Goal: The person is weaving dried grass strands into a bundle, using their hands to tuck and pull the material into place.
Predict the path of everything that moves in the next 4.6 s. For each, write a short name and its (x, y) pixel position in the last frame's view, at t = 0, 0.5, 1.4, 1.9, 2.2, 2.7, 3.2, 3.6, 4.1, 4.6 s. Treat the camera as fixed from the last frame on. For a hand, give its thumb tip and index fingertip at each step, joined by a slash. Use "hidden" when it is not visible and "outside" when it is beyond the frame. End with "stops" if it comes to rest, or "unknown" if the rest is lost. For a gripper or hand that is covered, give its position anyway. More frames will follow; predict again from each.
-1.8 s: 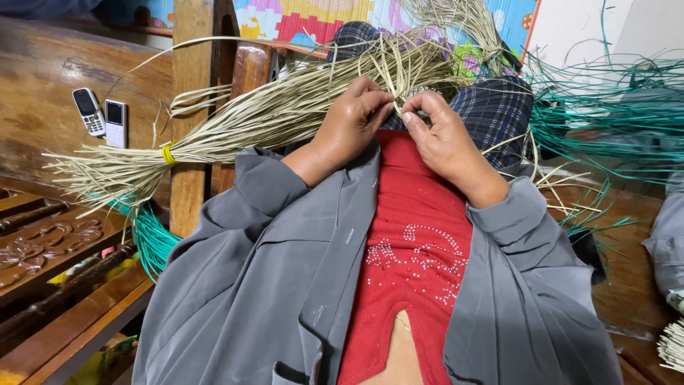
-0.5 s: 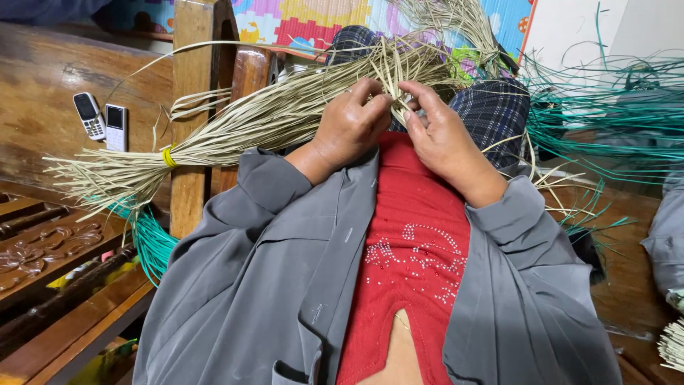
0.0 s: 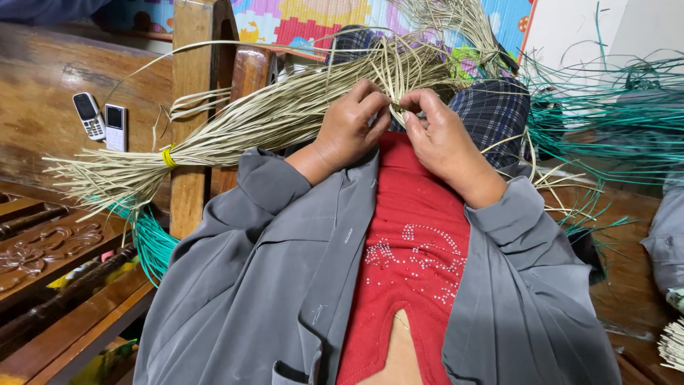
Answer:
left hand: (389, 110)/(390, 104) (387, 110)/(390, 105) (386, 109)/(389, 103) (385, 107)/(388, 103) (386, 109)/(389, 105) (386, 109)/(388, 105) (385, 109)/(387, 105) (385, 111)/(385, 108) (376, 100)/(381, 97) (383, 108)/(383, 94)
right hand: (408, 116)/(401, 100) (408, 116)/(395, 109) (407, 120)/(392, 112) (402, 127)/(391, 113) (401, 131)/(391, 112) (401, 131)/(392, 112) (399, 126)/(397, 105) (404, 120)/(405, 97) (408, 116)/(412, 108) (415, 114)/(417, 108)

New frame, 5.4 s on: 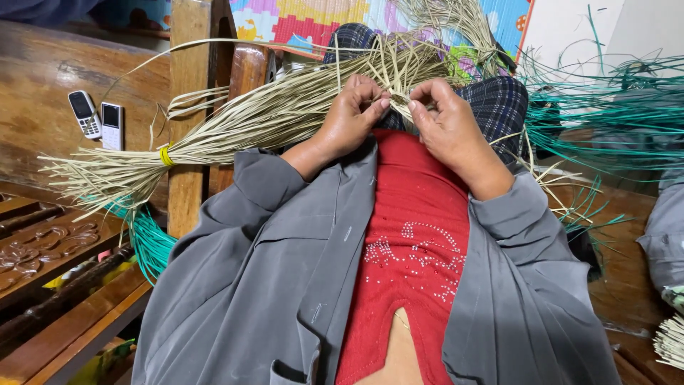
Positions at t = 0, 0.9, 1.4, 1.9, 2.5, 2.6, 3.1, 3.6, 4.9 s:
right hand: (415, 103)/(412, 96) (403, 123)/(403, 99) (410, 117)/(404, 110) (402, 119)/(404, 102) (402, 119)/(407, 111) (401, 120)/(407, 112) (402, 122)/(407, 115) (402, 121)/(408, 116) (409, 109)/(407, 106)

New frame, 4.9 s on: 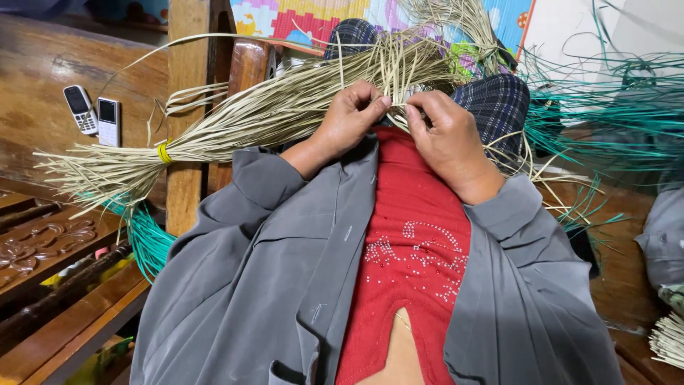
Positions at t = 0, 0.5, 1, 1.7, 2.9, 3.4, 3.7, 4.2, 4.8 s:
left hand: (389, 102)/(384, 112) (390, 102)/(386, 111) (387, 96)/(385, 111) (387, 100)/(387, 88) (390, 105)/(391, 101) (390, 108)/(389, 107) (387, 109)/(382, 113) stops
right hand: (409, 108)/(406, 105) (412, 105)/(410, 103) (395, 124)/(400, 110) (405, 110)/(411, 107) (404, 117)/(412, 117) (404, 106)/(408, 108) (396, 98)/(400, 100) (405, 108)/(406, 100) (404, 104)/(415, 105)

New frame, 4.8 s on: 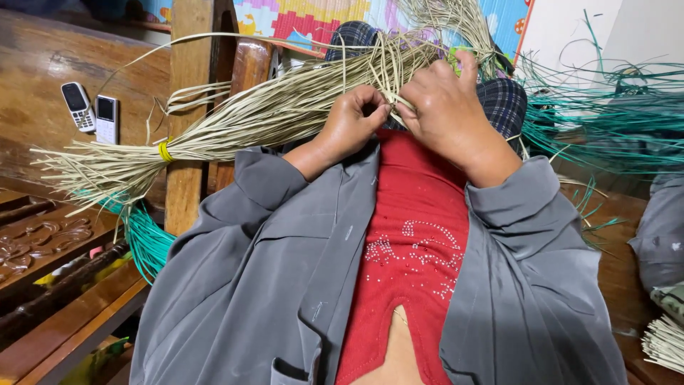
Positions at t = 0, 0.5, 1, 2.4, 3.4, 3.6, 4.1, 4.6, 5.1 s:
partly woven dried grass strands: (391, 103) (391, 105) (390, 104) (393, 110) stops
left hand: (386, 109)/(381, 114) (390, 105)/(384, 113) (390, 109)/(385, 114) (392, 116)/(387, 122) (393, 120)/(386, 124) stops
right hand: (404, 105)/(415, 106) (395, 124)/(407, 126) (400, 125)/(406, 124) (399, 99)/(397, 97) (407, 102)/(406, 101) (412, 113)/(410, 104) (401, 112)/(400, 108) (391, 106)/(393, 102) (392, 106)/(397, 106)

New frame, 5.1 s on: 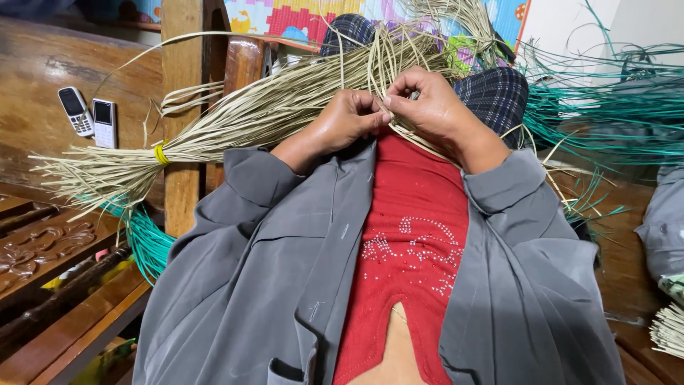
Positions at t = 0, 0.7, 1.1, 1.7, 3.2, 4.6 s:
left hand: (389, 118)/(383, 123) (387, 122)/(380, 126) (384, 122)/(380, 124) (382, 105)/(372, 124) stops
right hand: (388, 102)/(392, 102) (386, 110)/(384, 108) (384, 113)/(383, 110) (380, 113)/(378, 104) (394, 115)/(392, 112) (392, 117)/(392, 103)

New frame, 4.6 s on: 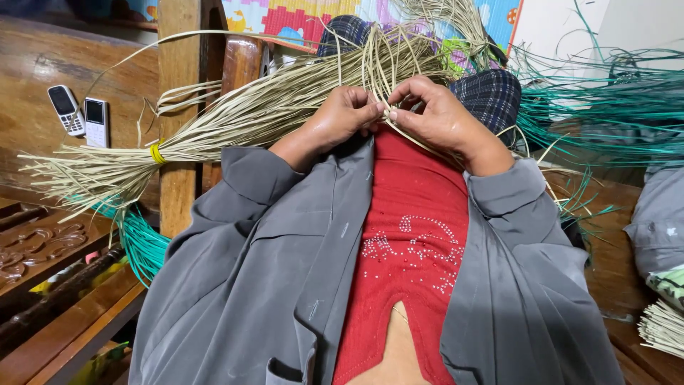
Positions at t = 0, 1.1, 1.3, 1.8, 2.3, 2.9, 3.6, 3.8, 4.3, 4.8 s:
left hand: (381, 109)/(379, 115) (382, 105)/(379, 109) (383, 106)/(378, 111) (382, 105)/(379, 113) (381, 101)/(376, 111) (380, 97)/(375, 102) (384, 103)/(381, 93) stops

